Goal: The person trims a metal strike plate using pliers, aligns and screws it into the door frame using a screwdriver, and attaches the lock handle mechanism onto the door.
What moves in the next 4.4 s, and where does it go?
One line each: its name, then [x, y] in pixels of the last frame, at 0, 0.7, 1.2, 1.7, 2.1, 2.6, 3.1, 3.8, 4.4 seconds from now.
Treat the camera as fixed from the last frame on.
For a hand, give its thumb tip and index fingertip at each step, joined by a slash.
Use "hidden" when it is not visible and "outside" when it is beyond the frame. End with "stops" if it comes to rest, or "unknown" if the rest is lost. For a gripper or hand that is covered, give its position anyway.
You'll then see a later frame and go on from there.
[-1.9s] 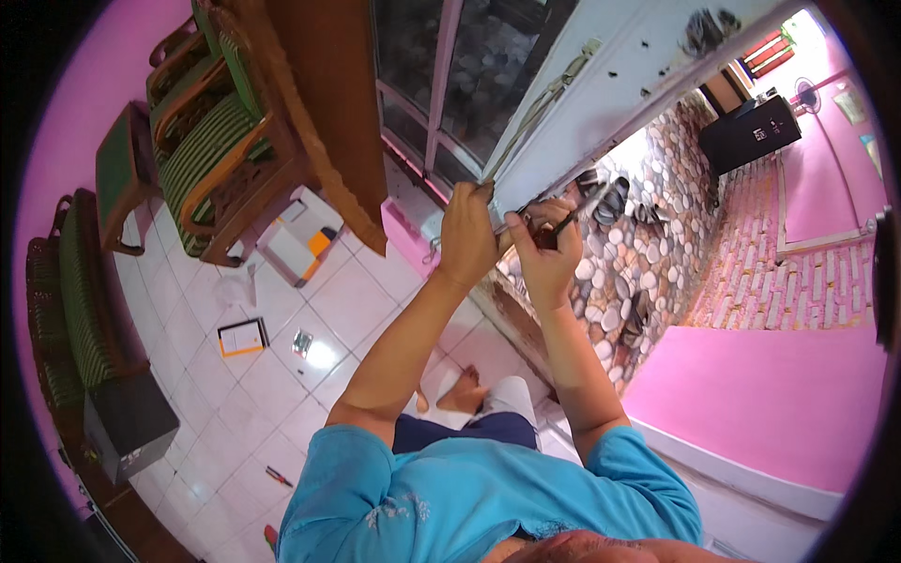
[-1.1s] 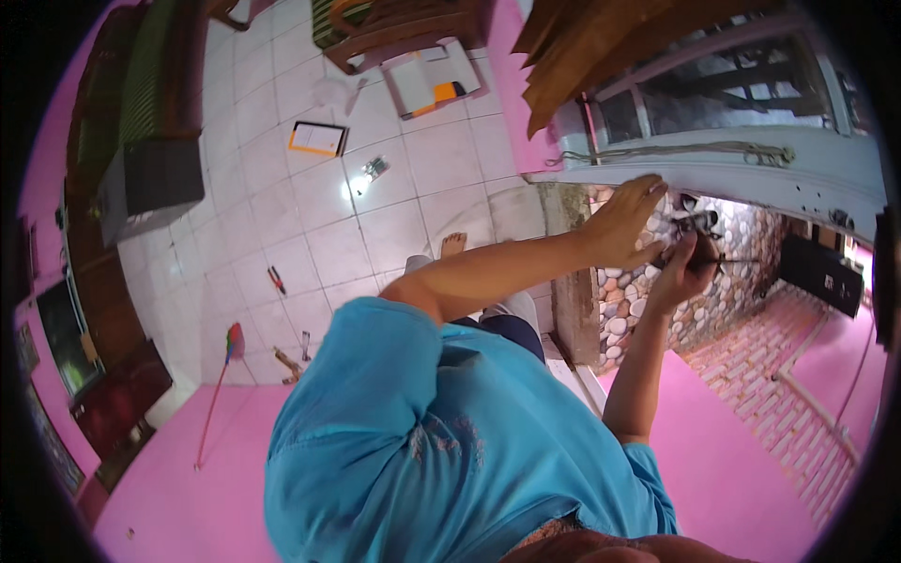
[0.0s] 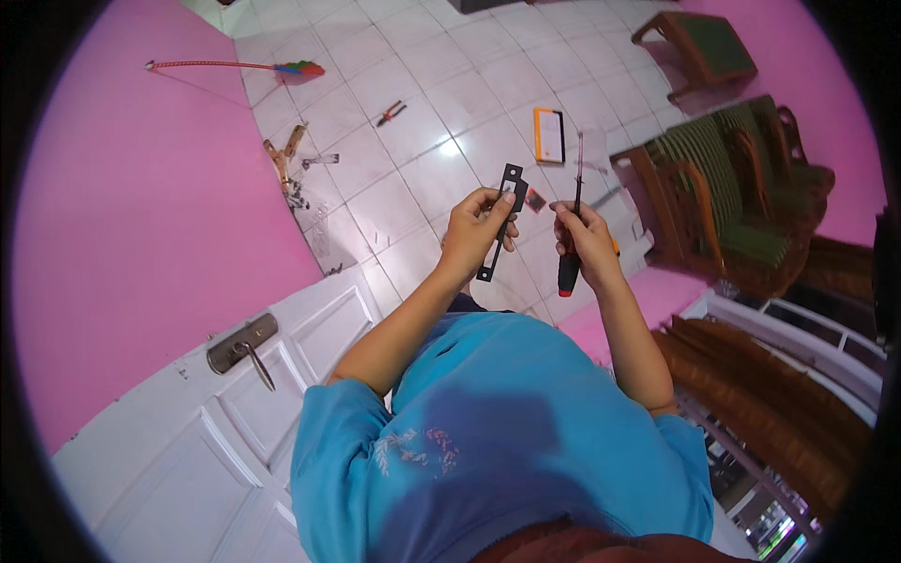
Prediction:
dark metal strike plate: [501, 222] [313, 156] [278, 153] [293, 172] [309, 184] [291, 182] [286, 183] [284, 181] [282, 191]
black and red screwdriver: [573, 229] [400, 78] [341, 75] [319, 116] [315, 139] [337, 128] [320, 155] stops
red and black pliers: [391, 113] [391, 113] [391, 113] [391, 113] [391, 113] [391, 113] [391, 113] [381, 127] [299, 151]
left hand: [515, 198]/[515, 205] [303, 137]/[310, 141] [263, 150]/[268, 152] [282, 173]/[287, 174] [300, 187]/[303, 187] [281, 183]/[282, 185] [276, 186]/[277, 187] [273, 186]/[273, 185] [268, 193]/[270, 192]
right hand: [562, 208]/[556, 209] [414, 85]/[417, 89] [364, 89]/[361, 85] [354, 116]/[352, 116] [344, 134]/[342, 135] [380, 125]/[361, 122] [380, 121]/[371, 113] [387, 127]/[384, 121] [304, 155]/[307, 153]

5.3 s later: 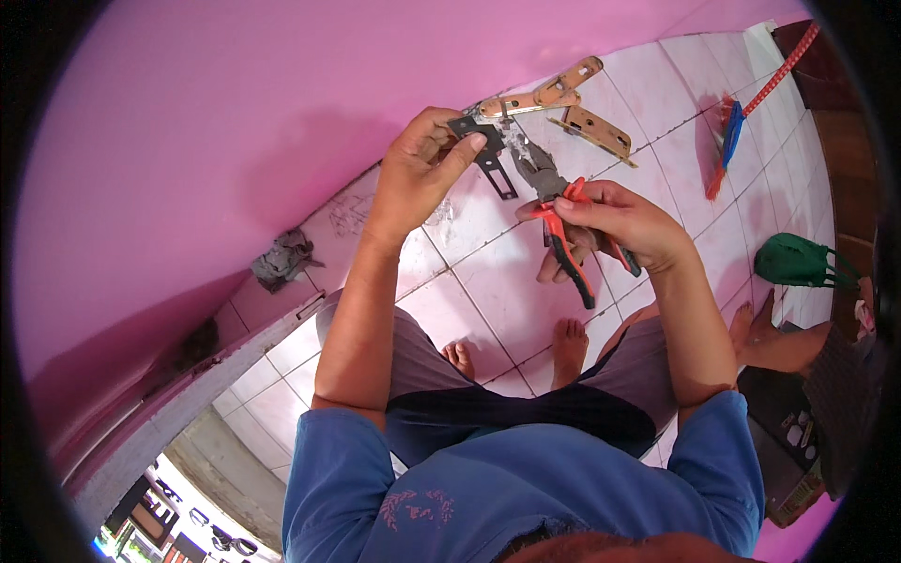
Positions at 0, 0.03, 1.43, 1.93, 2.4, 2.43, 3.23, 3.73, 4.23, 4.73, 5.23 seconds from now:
dark metal strike plate: [489, 155] [487, 154] [523, 166] [518, 149] [518, 143] [518, 142] [515, 139] [508, 123] [499, 130] stops
red and black pliers: [560, 204] [560, 206] [612, 245] [608, 225] [606, 220] [606, 220] [593, 229] [582, 215] [545, 217] [543, 221] [551, 210]
left hand: [477, 139]/[473, 124] [477, 142]/[474, 125] [498, 196]/[519, 187] [503, 191]/[517, 176] [500, 186]/[510, 174] [500, 186]/[510, 173] [491, 177]/[504, 168] [410, 124]/[457, 135] [482, 139]/[479, 189] [490, 144]/[477, 194] [483, 140]/[476, 192]
right hand: [561, 202]/[534, 216] [562, 205]/[535, 219] [572, 258]/[574, 266] [569, 245]/[562, 250] [563, 242]/[549, 239] [562, 242]/[549, 239] [549, 255]/[538, 248] [555, 237]/[556, 223] [545, 238]/[543, 217] [533, 238]/[549, 225] [547, 228]/[546, 196]

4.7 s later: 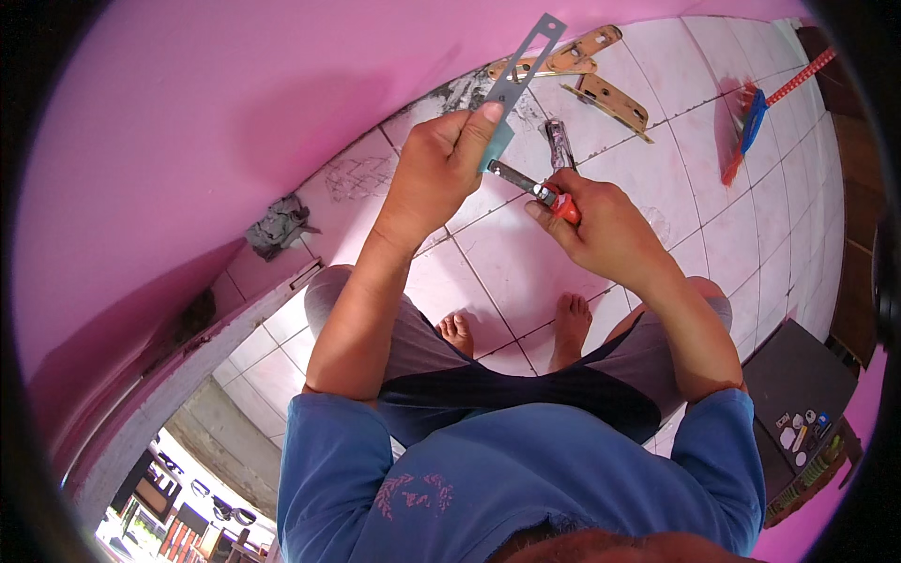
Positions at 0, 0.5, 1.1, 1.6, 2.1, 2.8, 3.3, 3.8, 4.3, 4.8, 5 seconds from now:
red and black pliers: [552, 200] [560, 188] [556, 185] [559, 187] [557, 189] [558, 169] [558, 169] [559, 169] [563, 168] stops
right hand: [539, 213]/[557, 200] [555, 203]/[555, 167] [552, 201]/[555, 173] [552, 200]/[557, 179] [547, 200]/[550, 175] [553, 185]/[552, 159] [552, 186]/[551, 162] [554, 186]/[553, 162] [559, 184]/[554, 158] [561, 183]/[552, 152] [562, 182]/[553, 149]

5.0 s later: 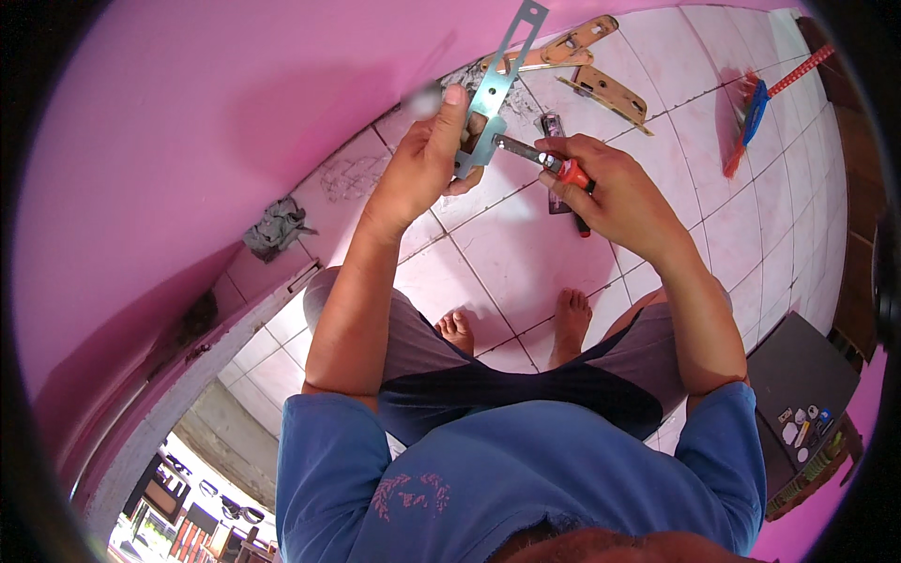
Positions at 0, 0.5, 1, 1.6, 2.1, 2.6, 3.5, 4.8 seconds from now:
dark metal strike plate: [493, 89] [468, 74] [465, 66] [476, 80] [519, 177] outside hidden outside
red and black pliers: [559, 166] [567, 175] [528, 234] [512, 246] stops
left hand: [469, 93]/[476, 156] [461, 91]/[467, 140] [472, 88]/[478, 124] [472, 121]/[455, 140] [503, 217]/[475, 229] outside/[164, 522] unknown
right hand: [555, 181]/[545, 147] [565, 191]/[564, 159] [529, 244]/[536, 221] [510, 257]/[522, 223] [559, 154]/[552, 140] outside/[550, 506] unknown

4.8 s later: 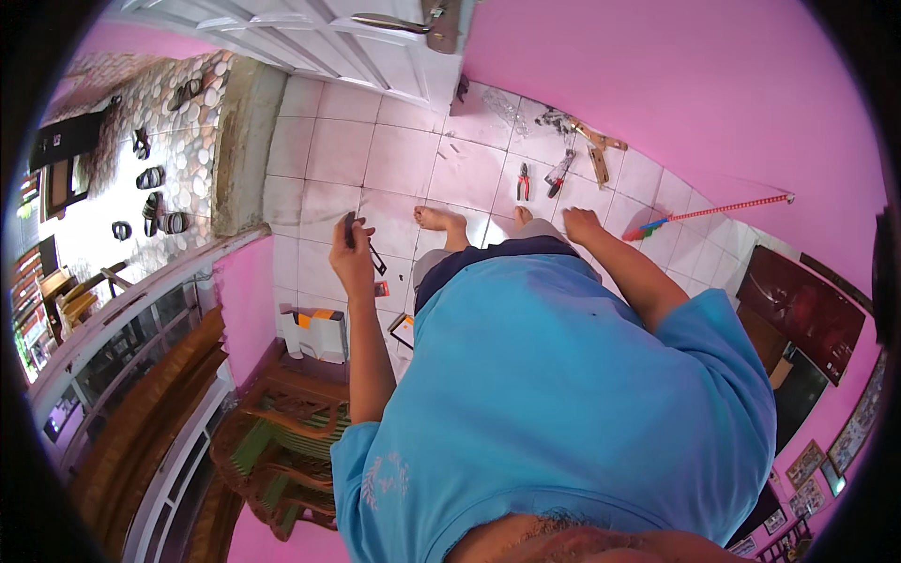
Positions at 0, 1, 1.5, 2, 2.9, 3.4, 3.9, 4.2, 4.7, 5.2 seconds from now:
dark metal strike plate: [363, 245] [475, 274] [455, 187] [433, 138] [452, 142] stops
left hand: [356, 226]/[354, 215] [480, 272]/[480, 264] [460, 183]/[458, 180] [441, 125]/[438, 126] [461, 127]/[459, 127] stops
right hand: [563, 224]/[566, 223] [567, 243]/[569, 244] [528, 180]/[531, 180] [446, 135]/[450, 130] [466, 128]/[466, 126] [476, 124]/[472, 122] [473, 124]/[471, 121] stops

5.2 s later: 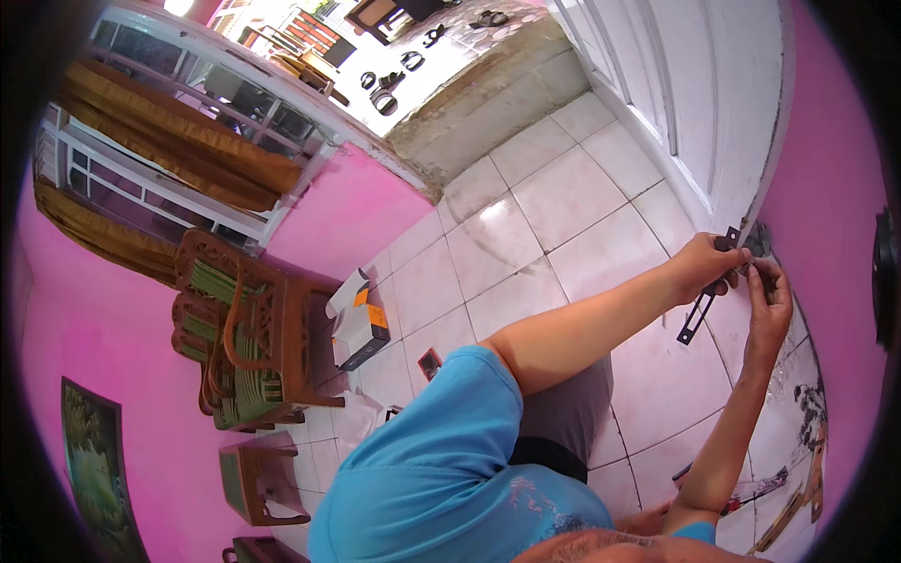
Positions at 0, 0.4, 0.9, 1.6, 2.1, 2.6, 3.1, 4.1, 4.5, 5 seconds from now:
right hand: [755, 269]/[755, 261] [754, 266]/[755, 259] [755, 264]/[755, 261] [755, 261]/[751, 260] [773, 265]/[767, 262] [749, 258]/[747, 256] [751, 261]/[749, 262] [764, 261]/[753, 258] [764, 260]/[750, 257] [751, 261]/[745, 266]

